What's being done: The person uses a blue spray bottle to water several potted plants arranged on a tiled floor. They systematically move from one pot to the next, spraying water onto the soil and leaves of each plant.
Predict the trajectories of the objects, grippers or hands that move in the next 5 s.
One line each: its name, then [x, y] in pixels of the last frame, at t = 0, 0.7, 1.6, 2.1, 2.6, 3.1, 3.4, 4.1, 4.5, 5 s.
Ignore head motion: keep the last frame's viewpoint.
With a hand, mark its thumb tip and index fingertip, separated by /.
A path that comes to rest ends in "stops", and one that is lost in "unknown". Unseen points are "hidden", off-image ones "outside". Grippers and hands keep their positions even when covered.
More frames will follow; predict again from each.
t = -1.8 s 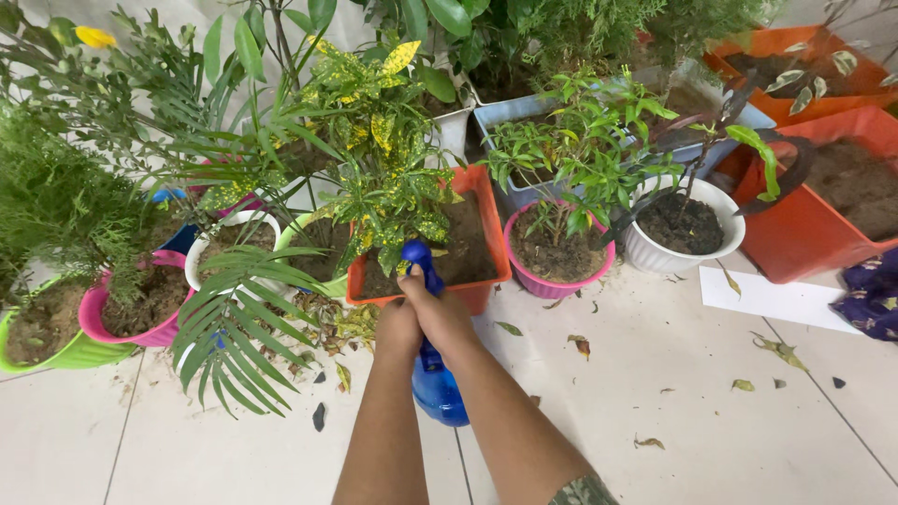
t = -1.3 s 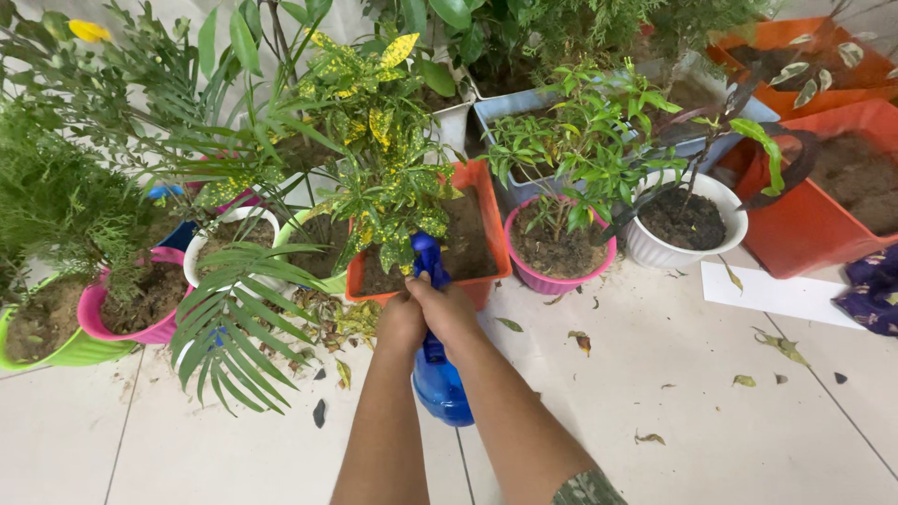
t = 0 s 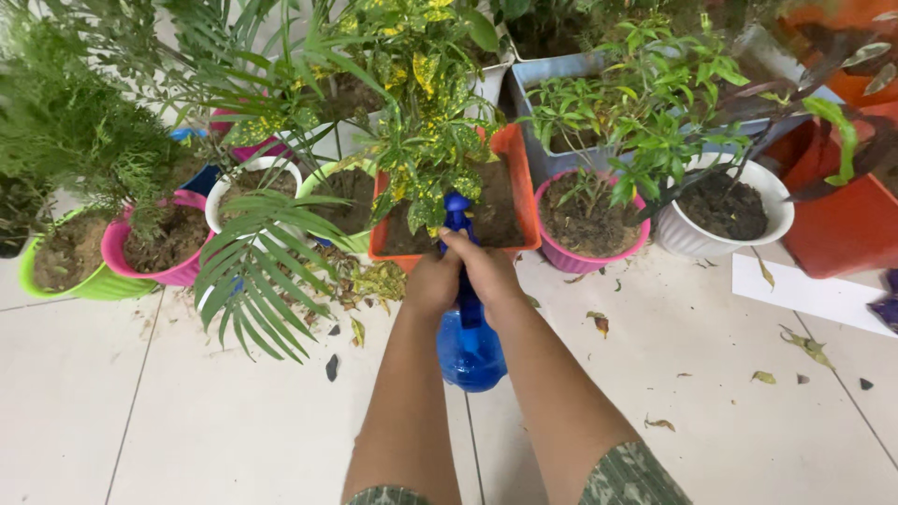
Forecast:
blue pump spray bottle: [469, 317] [473, 323] [468, 320] [470, 321] [476, 323] [506, 310] [501, 309] [475, 316] [460, 328] [465, 325]
left hand: [459, 238]/[458, 271] [450, 237]/[442, 267] [462, 234]/[452, 257] [465, 231]/[449, 268] [480, 237]/[463, 257] [500, 233]/[486, 258] [498, 229]/[480, 258] [467, 241]/[463, 280] [448, 243]/[444, 282] [454, 248]/[448, 282]
right hand: [447, 236]/[447, 255] [444, 235]/[439, 250] [437, 242]/[437, 261] [441, 238]/[442, 256] [451, 243]/[447, 256] [487, 227]/[486, 239] [487, 220]/[485, 230] [451, 240]/[450, 255] [435, 241]/[435, 250] [440, 240]/[437, 256]

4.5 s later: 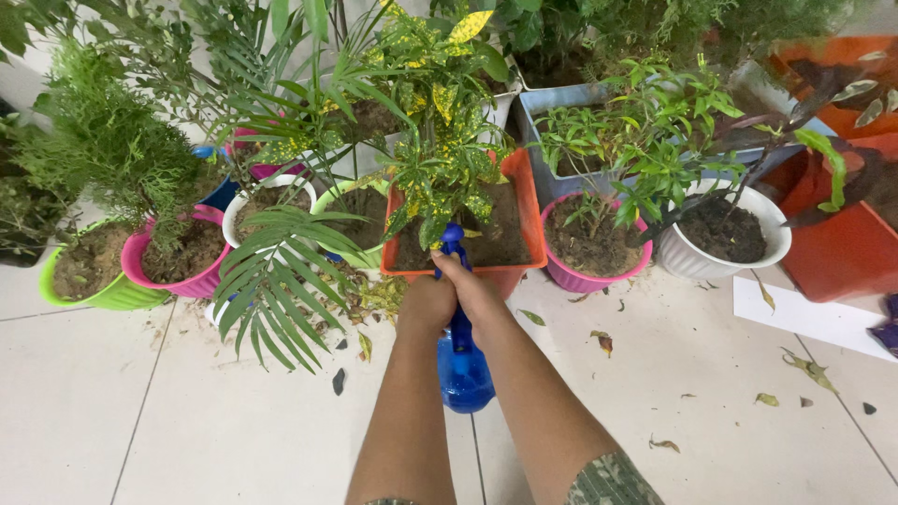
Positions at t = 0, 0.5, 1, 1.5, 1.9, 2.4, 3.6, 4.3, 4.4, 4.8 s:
blue pump spray bottle: [462, 342] [467, 340] [470, 333] stops
left hand: [453, 258]/[447, 297] [458, 264]/[451, 297] [462, 266]/[449, 286] stops
right hand: [440, 256]/[439, 265] [446, 256]/[441, 271] [446, 261]/[446, 277] [454, 254]/[451, 264] [457, 248]/[454, 264] [461, 247]/[457, 265] [457, 252]/[457, 269] [459, 254]/[456, 277] [459, 252]/[460, 265] [459, 253]/[455, 274]

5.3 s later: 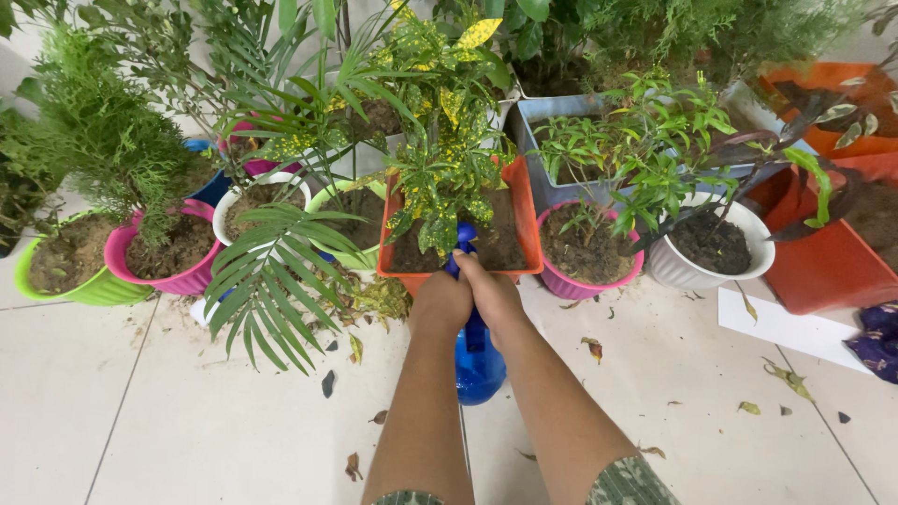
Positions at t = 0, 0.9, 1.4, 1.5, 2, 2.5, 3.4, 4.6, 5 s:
blue pump spray bottle: [474, 335] [475, 337] [473, 337] [472, 338] [474, 343] [471, 337] [415, 336] [331, 317] [350, 324]
left hand: [471, 252]/[452, 284] [464, 268]/[454, 285] [464, 262]/[451, 289] [462, 265]/[451, 287] [460, 271]/[450, 288] [461, 266]/[448, 286] [418, 265]/[407, 293] [324, 260]/[317, 237] [345, 270]/[353, 242]
right hand: [460, 254]/[454, 273] [459, 259]/[453, 278] [456, 256]/[452, 273] [454, 258]/[452, 276] [455, 259]/[455, 271] [452, 252]/[453, 266] [410, 257]/[416, 278] [344, 291]/[344, 297] [386, 313]/[377, 336]

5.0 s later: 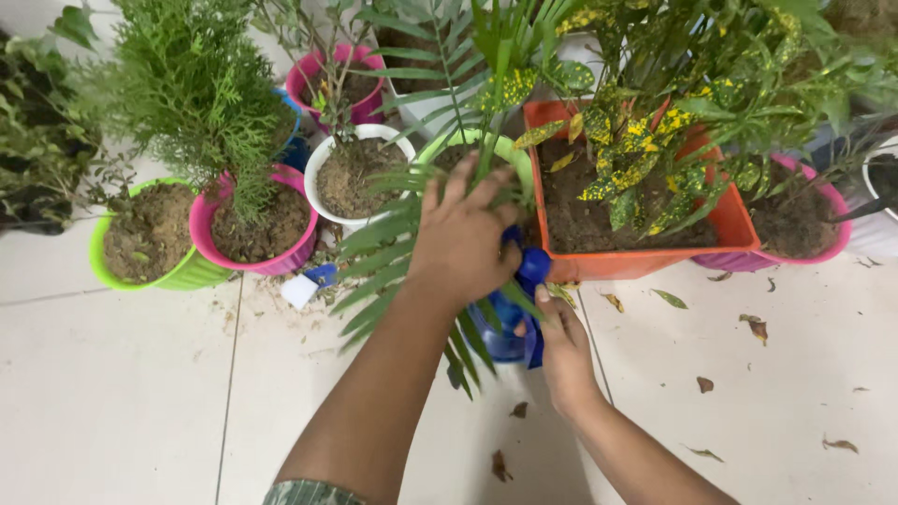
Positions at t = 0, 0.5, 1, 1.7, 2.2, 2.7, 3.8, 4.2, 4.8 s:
blue pump spray bottle: [509, 309] [519, 313] [526, 325] [533, 331] [530, 318] [529, 317] [535, 315] [532, 309] [505, 319]
left hand: [514, 245]/[517, 208] [547, 292]/[528, 250] [591, 216]/[578, 142] [570, 241]/[579, 178] [540, 282]/[557, 248] [554, 265]/[563, 224] [542, 285]/[551, 254] [524, 319]/[541, 237] [503, 275]/[458, 298]
right hand: [544, 292]/[526, 316] [553, 294]/[535, 320] [548, 300]/[535, 325] [549, 298]/[535, 322] [547, 296]/[530, 320] [551, 296]/[535, 320] [555, 294]/[531, 315] [554, 283]/[528, 317] [533, 218]/[503, 247]

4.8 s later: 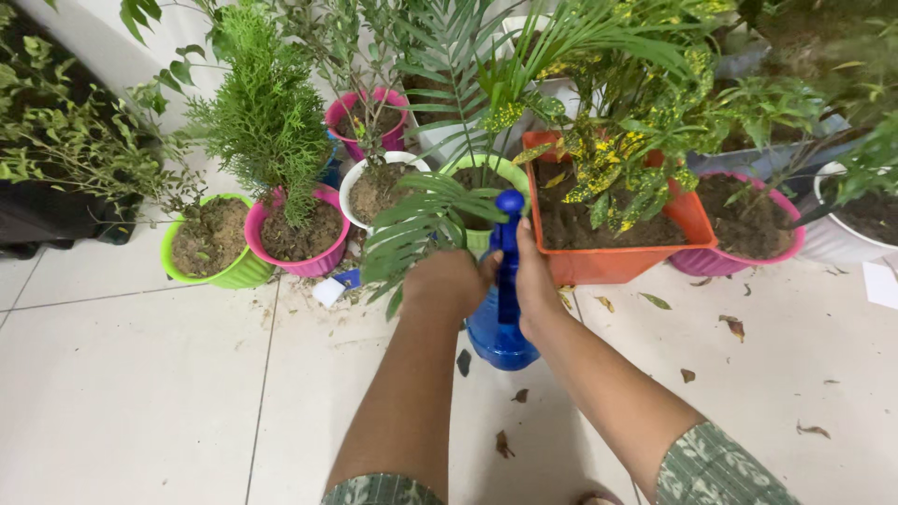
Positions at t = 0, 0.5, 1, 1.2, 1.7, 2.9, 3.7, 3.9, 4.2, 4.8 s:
blue pump spray bottle: [504, 302] [525, 281] [494, 285] [492, 284] [492, 297] [469, 310] [477, 302] [480, 301] [481, 291] [482, 288]
left hand: [501, 256]/[466, 280] [511, 161]/[499, 144] [481, 204]/[468, 235] [494, 214]/[475, 253] [468, 223]/[464, 267] [467, 233]/[467, 273] [471, 230]/[473, 263] [469, 228]/[471, 262] [467, 225]/[464, 258] [465, 223]/[459, 257]
right hand: [525, 219]/[502, 244] [572, 188]/[528, 233] [516, 206]/[494, 240] [517, 209]/[491, 232] [444, 227]/[447, 244] [446, 229]/[448, 256] [451, 232]/[450, 249] [446, 232]/[450, 251] [448, 231]/[450, 248] [447, 228]/[451, 243]

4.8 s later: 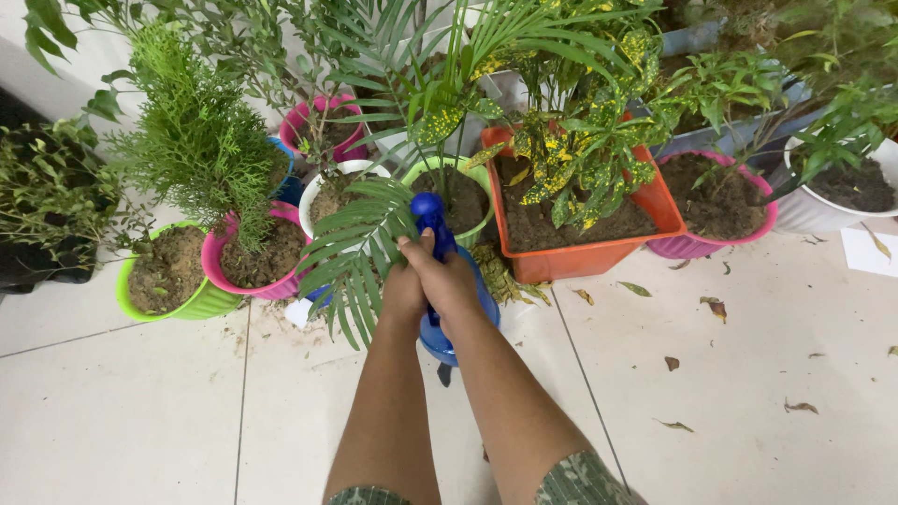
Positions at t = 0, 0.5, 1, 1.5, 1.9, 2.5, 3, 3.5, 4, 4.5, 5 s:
left hand: [425, 233]/[428, 266] [423, 232]/[428, 267] [434, 234]/[430, 260] [439, 236]/[438, 274] [440, 233]/[441, 261] [443, 237]/[442, 264] [454, 228]/[462, 257] [456, 229]/[451, 260] [439, 235]/[443, 262] stops
right hand: [404, 242]/[414, 254] [402, 242]/[415, 258] [412, 240]/[419, 254] [417, 241]/[420, 258] [420, 240]/[425, 253] [425, 238]/[427, 246] [438, 228]/[439, 243] [439, 228]/[441, 246] [426, 234]/[426, 247] stops

